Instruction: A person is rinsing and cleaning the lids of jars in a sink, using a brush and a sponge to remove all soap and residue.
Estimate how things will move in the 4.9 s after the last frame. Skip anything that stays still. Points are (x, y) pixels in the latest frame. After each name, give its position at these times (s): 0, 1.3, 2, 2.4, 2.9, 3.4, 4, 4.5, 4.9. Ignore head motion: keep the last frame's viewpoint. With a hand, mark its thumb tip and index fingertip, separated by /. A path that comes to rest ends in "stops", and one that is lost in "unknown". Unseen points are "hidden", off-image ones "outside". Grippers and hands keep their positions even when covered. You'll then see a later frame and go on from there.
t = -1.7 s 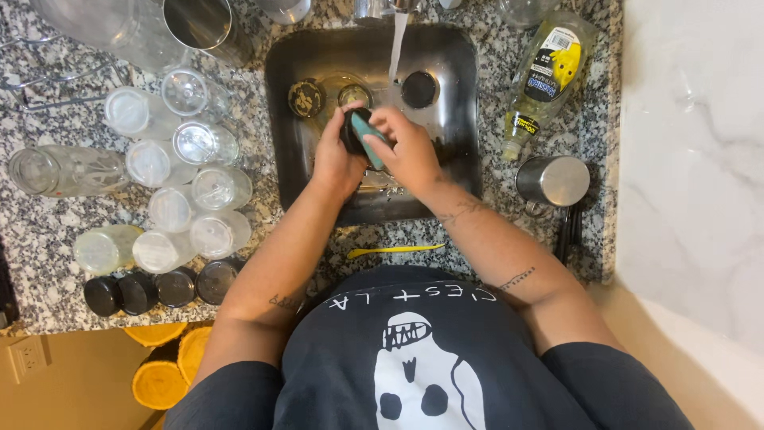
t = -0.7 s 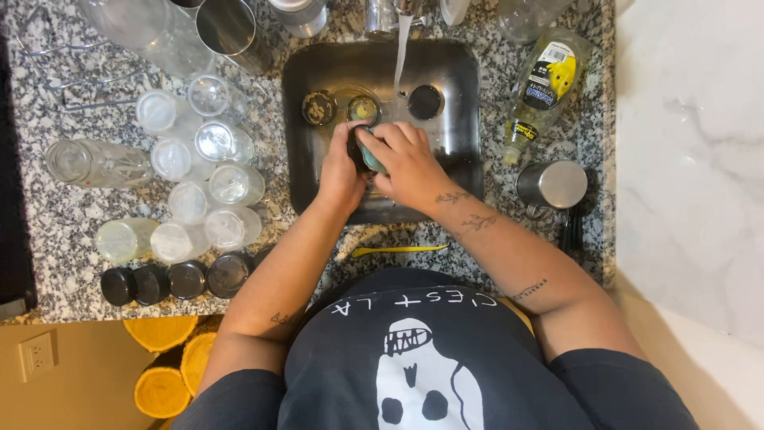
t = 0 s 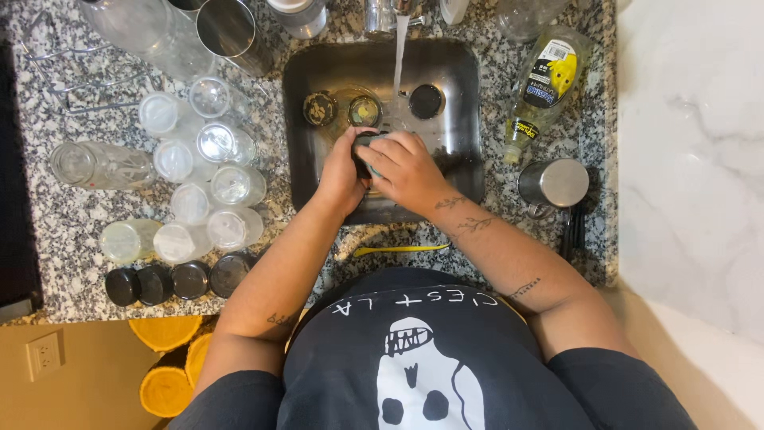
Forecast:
black jar lid: (364, 153) (351, 150) (340, 147) (354, 139) (382, 107) (399, 118) (350, 135) (357, 142) (391, 152)
teal sponge: (376, 155) hidden (354, 156) (375, 153) (440, 145) (433, 141) (392, 122) (396, 130) (427, 145)
left hand: (351, 128)/(377, 128) (330, 136)/(350, 129) (315, 142)/(337, 130) (338, 133)/(356, 122) (364, 81)/(392, 77) (404, 103)/(410, 87) (373, 144)/(338, 104) (331, 123)/(362, 132) (401, 174)/(386, 132)
right hand: (370, 165)/(356, 151) (362, 144)/(352, 134) (348, 154)/(337, 141) (362, 164)/(361, 155) (445, 135)/(440, 124) (438, 133)/(453, 126) (404, 94)/(384, 88) (396, 81)/(393, 108) (420, 111)/(429, 113)

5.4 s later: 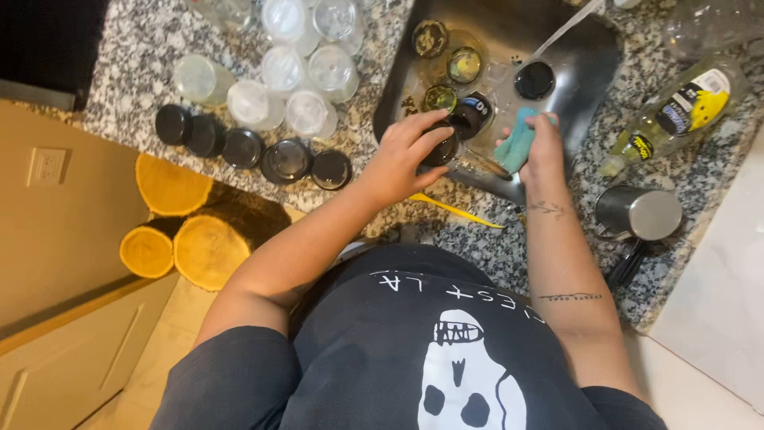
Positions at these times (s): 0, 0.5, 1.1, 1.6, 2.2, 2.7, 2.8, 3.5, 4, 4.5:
black jar lid: (438, 143) (289, 158) (264, 151) (254, 151) (243, 147) stops
teal sponge: (517, 141) (509, 136) (503, 131) (511, 148) (530, 136) (524, 149) (533, 147) (528, 158) (539, 155) (546, 154)
black jar lid: (535, 80) (535, 80) (535, 80) (535, 80) (535, 80) (535, 80) (535, 80) (524, 101) (508, 70) (513, 82)
left hand: (447, 167)/(453, 129) (295, 172)/(268, 141) (259, 166)/(243, 141) (266, 168)/(272, 160) (413, 196)/(416, 185) (499, 159)/(501, 148) (509, 139)/(513, 128) (518, 123)/(526, 96) (494, 51)/(510, 69) (522, 64)/(508, 74)
right hand: (524, 115)/(537, 114) (510, 113)/(518, 107) (512, 109)/(523, 107) (559, 153)/(529, 126) (550, 120)/(540, 129) (523, 164)/(529, 139) (534, 162)/(543, 139) (535, 164)/(534, 149) (541, 161)/(544, 149) (544, 158)/(548, 148)

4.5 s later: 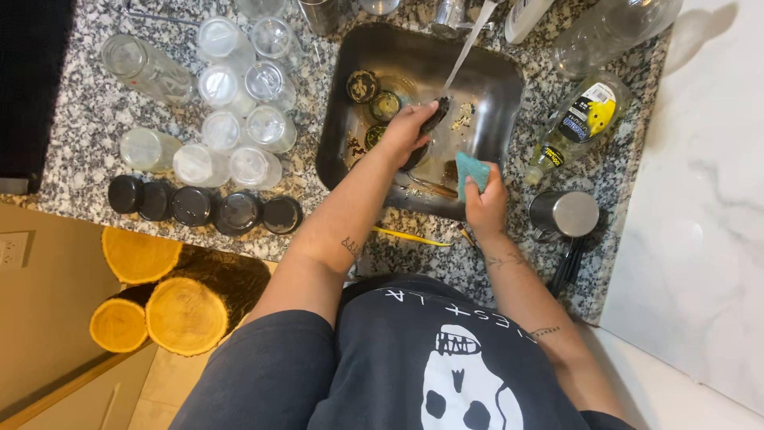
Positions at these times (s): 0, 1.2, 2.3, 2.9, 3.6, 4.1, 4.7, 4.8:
teal sponge: (472, 174) (463, 156) (413, 137) (408, 170) stops
black jar lid: (434, 116) (411, 121) (418, 107) (394, 109) (399, 111) (408, 110) (413, 118) (409, 121)
brown metal scouring pad: (454, 171) (454, 171) (454, 171) (460, 165) (417, 110) (424, 125) (436, 110) (433, 128)
left hand: (437, 100)/(430, 109) (409, 97)/(429, 107) (410, 88)/(430, 100) (377, 86)/(408, 92) (395, 101)/(409, 87) (403, 92)/(414, 89) (410, 105)/(415, 100) (401, 100)/(409, 100)
right hand: (470, 178)/(472, 169) (460, 170)/(470, 146) (407, 138)/(403, 122) (451, 167)/(461, 171) (405, 117)/(412, 103) (409, 132)/(422, 114) (412, 115)/(431, 106) (411, 134)/(427, 120)

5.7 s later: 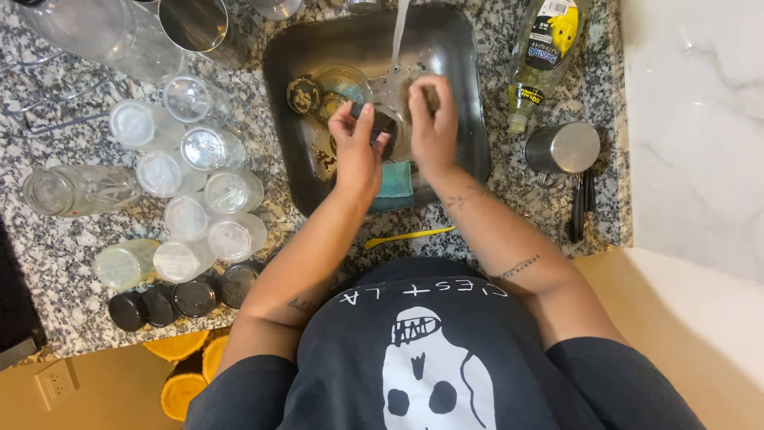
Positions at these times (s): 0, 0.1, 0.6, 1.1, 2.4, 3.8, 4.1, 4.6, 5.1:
black jar lid: (374, 122) (370, 122) (371, 134) (368, 137) (372, 130) (370, 101) (367, 101) (357, 111) (366, 113)
brown metal scouring pad: (427, 100) (396, 127) (402, 136) (398, 143) (387, 152) (392, 100) (386, 115) (374, 121) (382, 121)
left hand: (367, 109)/(354, 107) (371, 109)/(357, 108) (366, 117)/(357, 121) (360, 122)/(355, 128) (356, 114)/(381, 107) (354, 101)/(373, 79) (346, 97)/(371, 78) (331, 84)/(373, 81) (351, 104)/(377, 90)
right hand: (414, 88)/(408, 94) (379, 116)/(386, 111) (384, 127)/(390, 129) (381, 137)/(385, 140) (399, 147)/(368, 144) (379, 107)/(377, 91) (377, 114)/(365, 99) (372, 132)/(361, 103) (370, 125)/(371, 107)

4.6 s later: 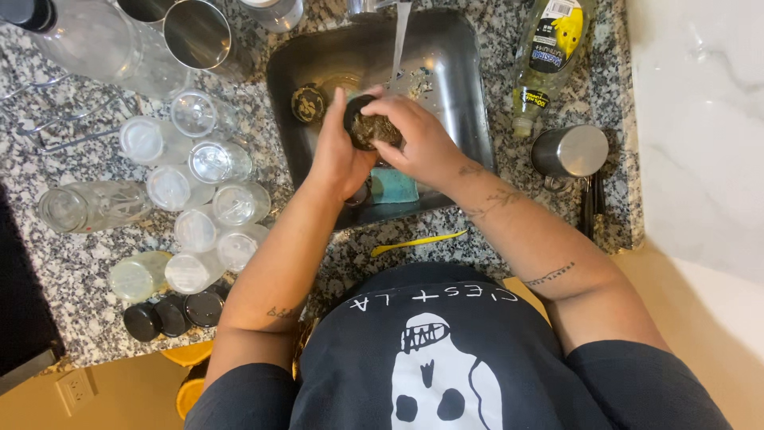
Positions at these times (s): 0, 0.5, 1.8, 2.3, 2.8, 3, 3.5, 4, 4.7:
black jar lid: (361, 119) (370, 121) (375, 125) (373, 115) (371, 120) (370, 118) (374, 125) (360, 137) (368, 135)
brown metal scouring pad: (377, 129) (386, 129) (398, 122) (398, 122) (384, 143) (395, 124) (399, 127) (382, 131) (383, 149)
left hand: (335, 94)/(377, 89) (355, 112)/(380, 98) (374, 138)/(383, 98) (365, 132)/(379, 91) (348, 113)/(382, 95) (361, 132)/(378, 96) (372, 135)/(381, 107) (331, 126)/(355, 93) (346, 122)/(373, 111)
right hand: (376, 140)/(364, 112) (374, 133)/(375, 115) (388, 129)/(389, 123) (385, 127)/(385, 121) (369, 140)/(367, 133) (382, 128)/(385, 121) (374, 125)/(390, 130) (375, 137)/(369, 115) (378, 154)/(365, 134)

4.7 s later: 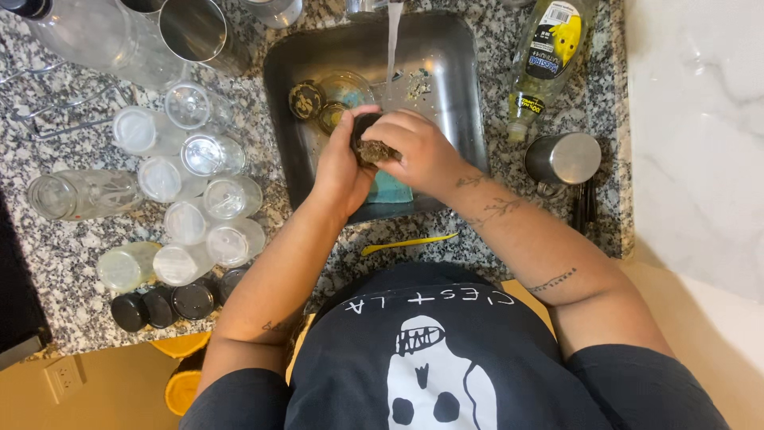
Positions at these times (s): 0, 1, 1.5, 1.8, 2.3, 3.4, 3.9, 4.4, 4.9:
black jar lid: (365, 135) (366, 118) (357, 116) (354, 129) (328, 111) (404, 105) (398, 98) (389, 91) (367, 95)
brown metal scouring pad: (378, 150) (375, 137) (372, 139) (376, 123) (367, 111) (452, 153) (439, 151) (446, 153) (440, 152)
left hand: (344, 122)/(371, 111) (340, 108)/(366, 95) (338, 115)/(364, 95) (354, 142)/(363, 102) (313, 120)/(331, 72) (386, 75)/(414, 75) (375, 70)/(415, 74) (376, 68)/(398, 69) (345, 83)/(366, 66)
right hand: (373, 154)/(360, 135) (368, 136)/(353, 121) (358, 131)/(351, 117) (359, 125)/(351, 107) (343, 112)/(364, 83) (452, 146)/(456, 139) (438, 147)/(439, 136) (441, 151)/(450, 138) (440, 149)/(445, 132)

